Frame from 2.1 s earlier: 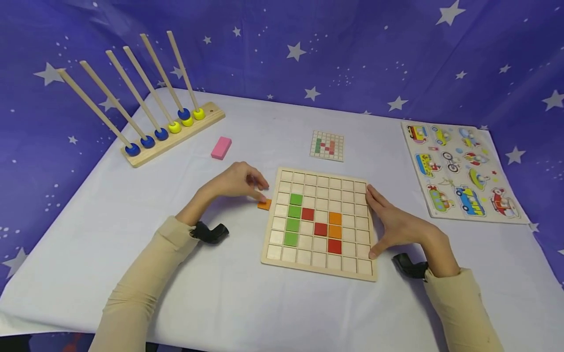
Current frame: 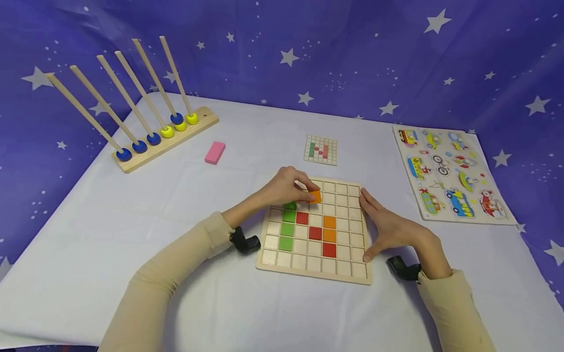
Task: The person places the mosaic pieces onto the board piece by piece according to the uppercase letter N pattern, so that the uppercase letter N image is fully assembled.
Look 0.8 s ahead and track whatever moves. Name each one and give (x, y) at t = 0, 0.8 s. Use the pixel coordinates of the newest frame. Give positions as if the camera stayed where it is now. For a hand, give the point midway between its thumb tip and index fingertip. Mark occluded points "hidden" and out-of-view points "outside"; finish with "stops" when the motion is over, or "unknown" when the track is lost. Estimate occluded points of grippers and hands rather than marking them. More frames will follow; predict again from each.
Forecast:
orange square mosaic tile: (315, 197) (330, 209)
left hand: (316, 195) (333, 206)

